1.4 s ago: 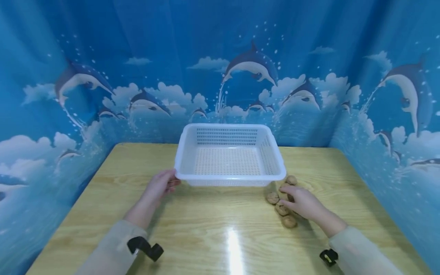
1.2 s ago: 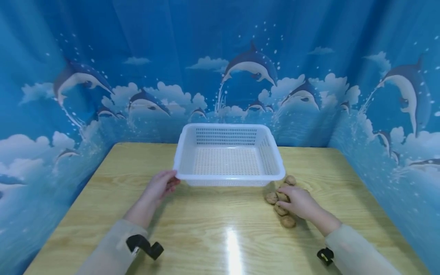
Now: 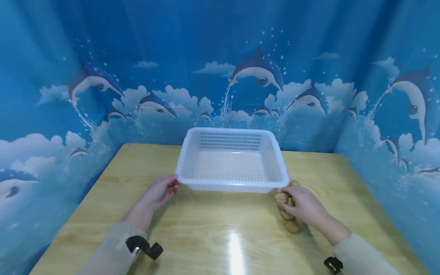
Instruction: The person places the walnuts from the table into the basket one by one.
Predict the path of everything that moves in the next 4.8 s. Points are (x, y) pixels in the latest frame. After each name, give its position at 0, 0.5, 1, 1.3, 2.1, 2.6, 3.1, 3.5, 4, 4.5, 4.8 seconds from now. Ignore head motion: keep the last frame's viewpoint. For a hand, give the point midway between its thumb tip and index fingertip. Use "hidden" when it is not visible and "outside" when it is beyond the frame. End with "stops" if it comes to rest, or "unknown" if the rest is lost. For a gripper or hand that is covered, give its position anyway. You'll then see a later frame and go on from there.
light brown walnut: (281, 198) (287, 196) (289, 186) (291, 178) (283, 166) (275, 156) (261, 147) (254, 140) (242, 131) (235, 130) (230, 129)
left hand: (176, 177) (177, 177) (177, 177) (178, 177) (177, 178) (177, 178) (178, 179) (178, 179) (179, 177) (187, 192) (188, 193)
right hand: (280, 198) (288, 196) (291, 185) (293, 177) (284, 164) (275, 154) (262, 145) (255, 139) (242, 130) (235, 130) (231, 128)

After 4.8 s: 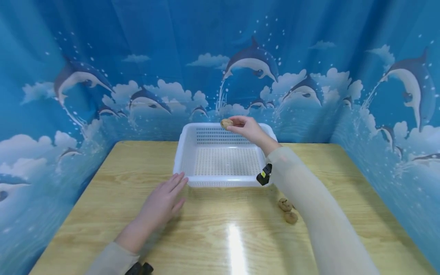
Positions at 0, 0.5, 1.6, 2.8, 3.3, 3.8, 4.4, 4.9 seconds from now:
light brown walnut: (226, 124) (219, 120) (204, 138) (204, 149) stops
right hand: (226, 122) (219, 120) (204, 139) (222, 124) (247, 131) (271, 141) (297, 157) (309, 180)

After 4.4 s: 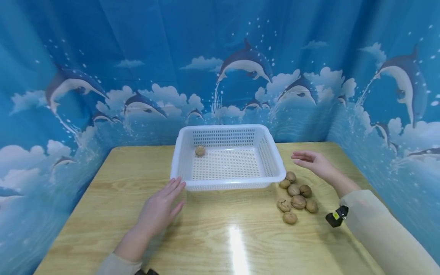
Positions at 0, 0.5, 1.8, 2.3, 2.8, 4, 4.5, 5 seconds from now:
brown walnut: (305, 191) (305, 191) (307, 191) (310, 181) (303, 175) (275, 157) (261, 149) (250, 141)
right hand: (294, 157) (306, 180) (306, 189) (311, 178) (304, 173) (274, 154) (261, 146) (249, 138)

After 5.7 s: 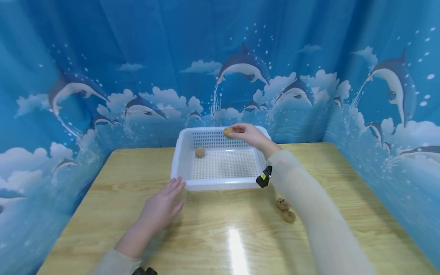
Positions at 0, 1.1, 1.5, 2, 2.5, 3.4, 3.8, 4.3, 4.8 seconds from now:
brown walnut: (229, 133) (219, 134) (217, 142) (212, 148) (215, 151) stops
right hand: (228, 131) (217, 134) (215, 144) (211, 148) (209, 145) (237, 131) (255, 137) (278, 150) (289, 168)

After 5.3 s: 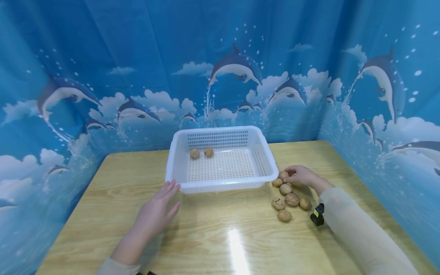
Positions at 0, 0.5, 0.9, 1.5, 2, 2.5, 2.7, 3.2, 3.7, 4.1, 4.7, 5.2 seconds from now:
round tan walnut: (284, 176) (287, 171) (290, 164) (290, 158) (289, 154) (272, 151) (265, 149) (253, 145) (243, 138) (234, 130) (227, 132) (224, 140)
right hand: (283, 176) (285, 170) (290, 163) (290, 156) (288, 153) (270, 149) (263, 147) (251, 142) (241, 135) (232, 128) (225, 131) (222, 142)

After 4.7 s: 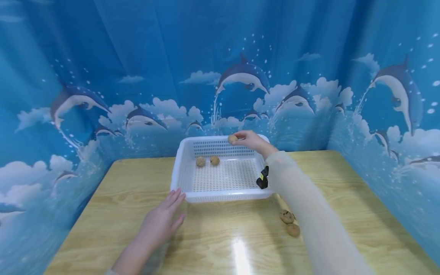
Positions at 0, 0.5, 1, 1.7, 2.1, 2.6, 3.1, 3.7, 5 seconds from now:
round tan walnut: (233, 140) (230, 148) (225, 154) (221, 165) stops
small tan walnut: (285, 194) (285, 194) (285, 194) (285, 194) (285, 194) (285, 194) (285, 194) (283, 194) (298, 174)
right hand: (232, 139) (228, 149) (223, 155) (228, 149) (248, 142) (281, 160) (283, 183) (286, 196) (296, 172)

